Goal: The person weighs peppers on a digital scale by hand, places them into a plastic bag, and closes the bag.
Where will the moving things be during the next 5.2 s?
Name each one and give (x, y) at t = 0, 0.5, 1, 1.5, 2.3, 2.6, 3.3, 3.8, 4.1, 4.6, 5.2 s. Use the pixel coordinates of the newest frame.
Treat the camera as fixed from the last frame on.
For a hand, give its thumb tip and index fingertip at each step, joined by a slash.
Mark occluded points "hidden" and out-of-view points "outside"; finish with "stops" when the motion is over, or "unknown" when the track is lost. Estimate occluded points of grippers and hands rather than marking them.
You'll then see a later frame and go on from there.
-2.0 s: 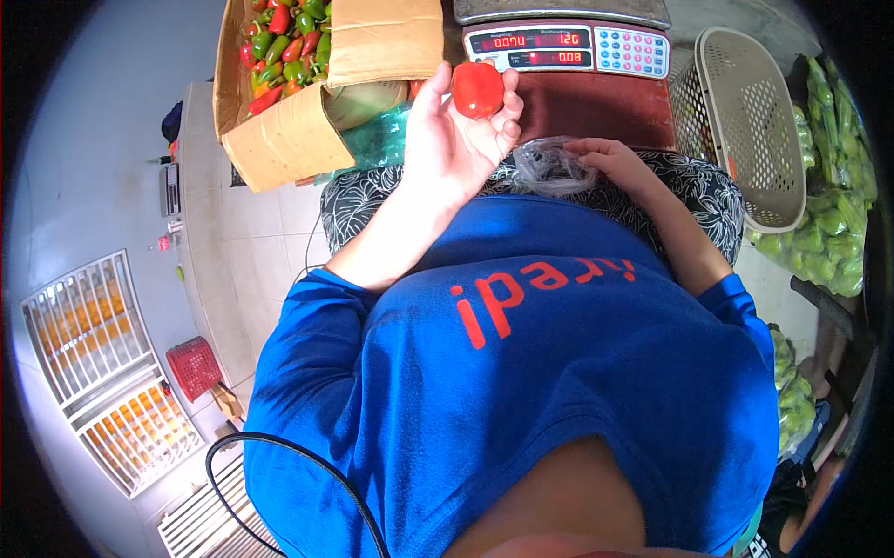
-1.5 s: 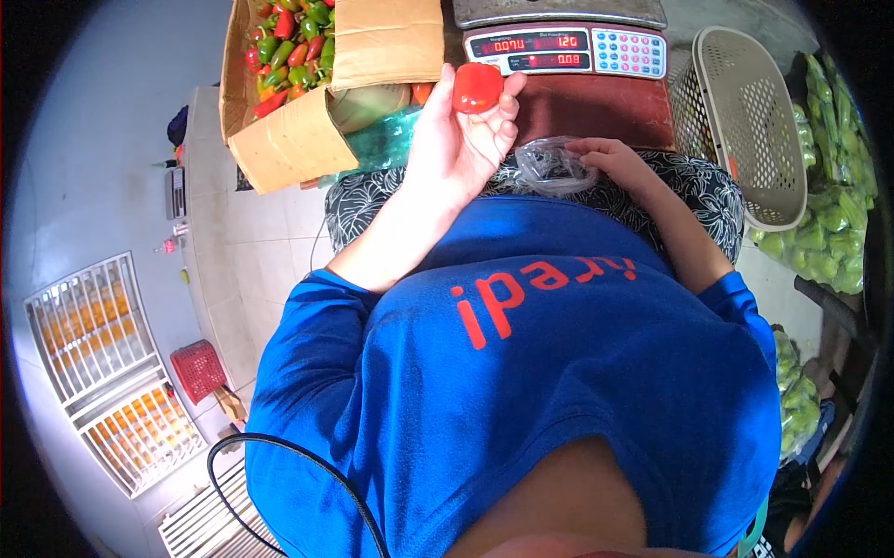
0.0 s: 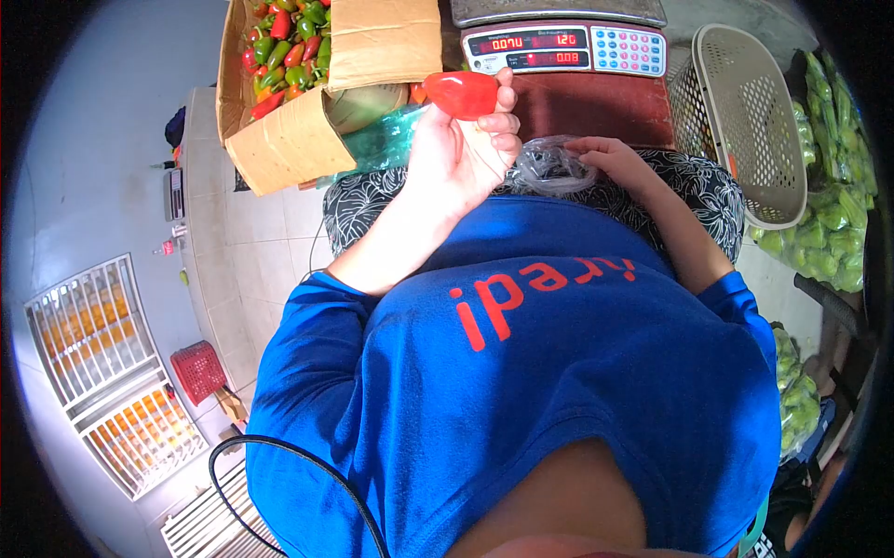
red pepper: (462, 93) (481, 14) outside stops
left hand: (457, 82)/(510, 73) (460, 9)/(465, 8) (499, 0)/outside outside (333, 42)/(329, 45) (349, 44)/(356, 43) outside outside outside outside (528, 24)/outside

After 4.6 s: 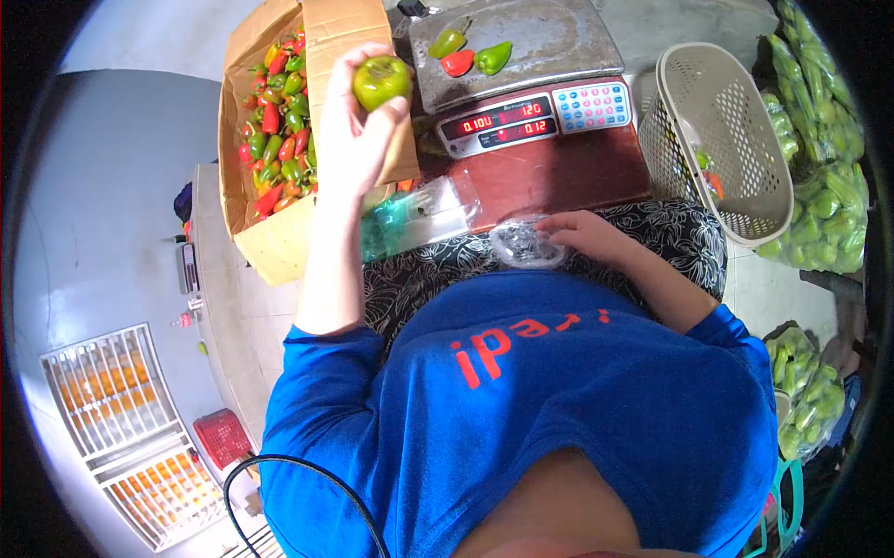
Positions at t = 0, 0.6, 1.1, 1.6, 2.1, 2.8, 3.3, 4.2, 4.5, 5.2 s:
red pepper: (458, 63) (458, 63) (458, 63) (458, 63) (458, 63) (458, 63) (458, 63) (458, 63) (458, 63) (512, 60)
large olive-green pepper: (381, 82) (424, 169) (434, 83) (490, 23) (477, 37) (477, 37) (507, 80) (567, 184) (566, 178) (565, 165)
bright green pepper: (493, 57) (493, 57) (493, 57) (493, 57) (493, 57) (493, 57) (497, 53) (552, 161) (565, 157) (585, 158)
clear plastic bag: (527, 241) (528, 242) (527, 246) (535, 233) (533, 235) (536, 210) (548, 194) (572, 176) (579, 170) (576, 161)
left hand: (398, 104)/(385, 51) (449, 187)/(414, 113) (412, 52)/(412, 47) (489, 29)/(475, 15) (359, 57)/(351, 45) (385, 74)/(378, 58) (496, 75)/(496, 31) (559, 170)/(574, 166) (563, 169)/(560, 144) (514, 59)/(510, 51)
right hand: (553, 244)/(539, 230) (552, 240)/(539, 232) (546, 241)/(538, 237) (555, 228)/(545, 224) (553, 230)/(543, 223) (558, 216)/(552, 193) (572, 205)/(564, 181) (588, 188)/(588, 148) (582, 191)/(585, 154) (592, 185)/(599, 135)

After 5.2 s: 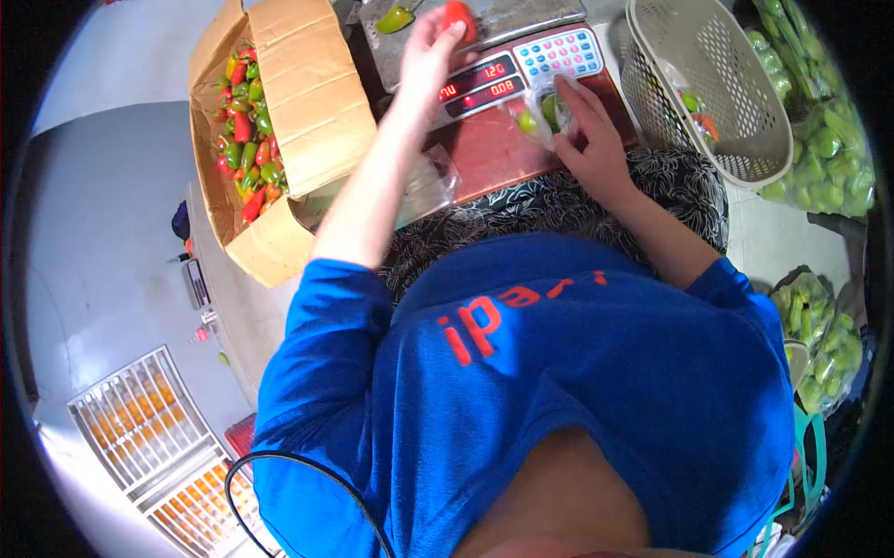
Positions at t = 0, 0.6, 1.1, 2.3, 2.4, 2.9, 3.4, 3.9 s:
red pepper: (457, 22) (551, 126) (529, 140) (516, 174) (500, 209) (378, 465) (340, 444) (354, 456)
large olive-green pepper: (528, 123) (545, 164) (544, 162) (546, 184) (532, 210) (486, 299) (431, 395) (382, 471)
bright green pepper: (552, 112) (553, 124) (554, 134) (548, 158) (533, 177) (381, 443) hidden hidden
clear plastic bag: (542, 116) (545, 140) (536, 128) (537, 158) (520, 176) (381, 420) (362, 421) (383, 432)
left hand: (458, 22)/(455, 14) (523, 117)/(544, 97) (403, 14)/outside (516, 153)/(496, 124) (508, 165)/(487, 103) (299, 392)/(292, 379) (331, 497)/(299, 499) (206, 461)/(140, 405)
right hand: (564, 139)/(563, 85) (570, 135)/(557, 89) (568, 141)/(550, 96) (580, 126)/(555, 113) (569, 131)/(539, 129) (517, 224)/(461, 161) (361, 369)/(353, 339) (382, 377)/(388, 360)

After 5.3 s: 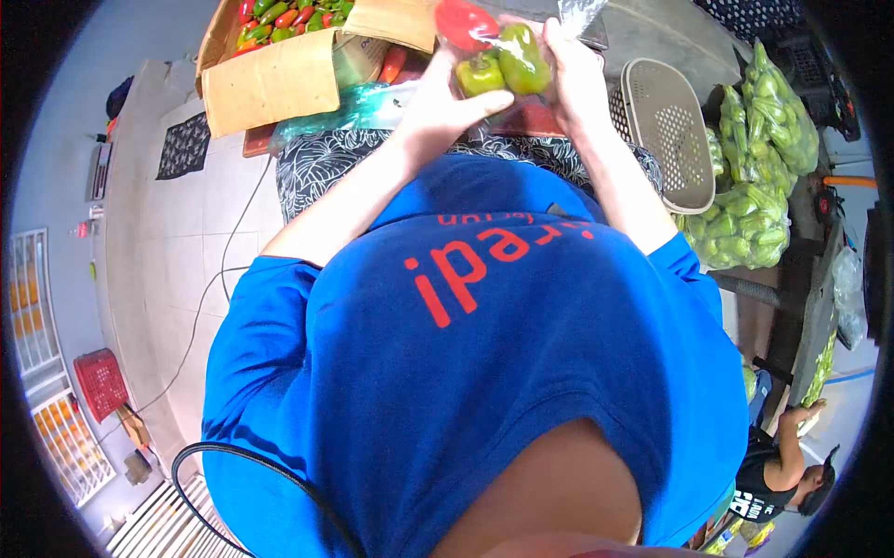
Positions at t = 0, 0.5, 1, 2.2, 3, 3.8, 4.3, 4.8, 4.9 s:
red pepper: (465, 25) (470, 37) (475, 49) (552, 98) hidden (489, 133) (494, 98) hidden hidden
large olive-green pepper: (522, 59) (513, 27) (485, 67) hidden hidden hidden hidden hidden hidden
bright green pepper: hidden (518, 62) (514, 99) (505, 66) hidden hidden hidden hidden hidden
small olive-green pepper: (479, 74) (468, 50) (478, 115) (484, 95) hidden hidden hidden hidden hidden
clear plastic bag: (503, 59) (499, 54) (494, 81) (514, 79) hidden (499, 108) (507, 95) (529, 82) (532, 81)
left hand: (510, 90)/(495, 42) (407, 30)/(475, 34) (420, 44)/(461, 49) (458, 44)/(448, 23) unknown
right hand: (553, 20)/(509, 23) (550, 17)/(518, 5) (535, 22)/(493, 15) (580, 22)/(511, 26) unknown

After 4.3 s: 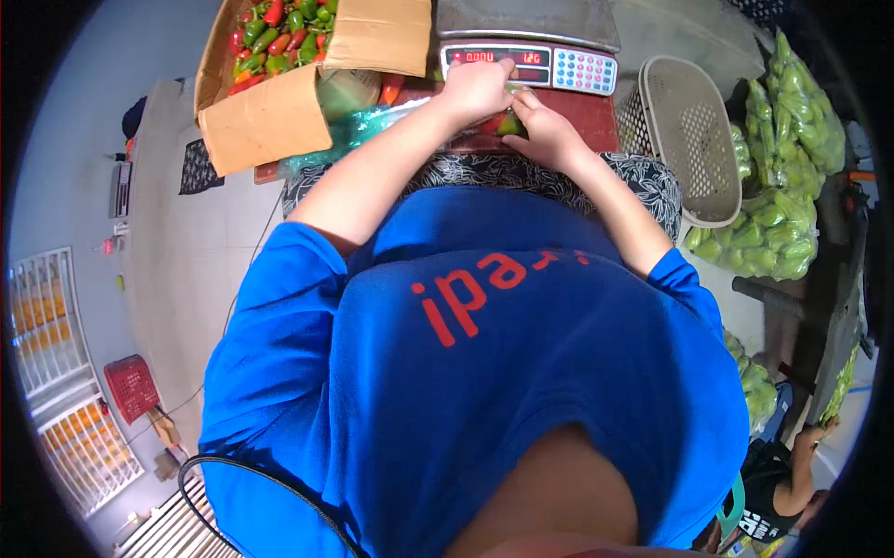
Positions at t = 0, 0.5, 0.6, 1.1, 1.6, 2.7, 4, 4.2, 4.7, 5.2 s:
red pepper: (492, 124) hidden hidden hidden hidden (532, 133) (530, 123) (560, 105) (624, 70) hidden
clear plastic bag: (506, 120) (532, 99) (535, 98) (548, 105) (546, 127) (535, 123) (530, 116) (534, 123) (637, 93) (683, 121)
left hand: (510, 94)/(510, 75) (491, 98)/(493, 85) (500, 94)/(503, 81) (520, 118)/(525, 108) (541, 109)/(551, 73) (527, 105)/(540, 83) (537, 67)/(532, 71) (548, 85)/(542, 86) (495, 115)/(493, 110) (410, 146)/(404, 135)
right hand: (508, 138)/(511, 98) (530, 123)/(526, 103) (534, 116)/(525, 102) (536, 113)/(537, 113) (550, 106)/(549, 96) (534, 115)/(534, 111) (525, 108)/(532, 107) (525, 111)/(529, 107) (667, 77)/(656, 71) (716, 109)/(709, 110)

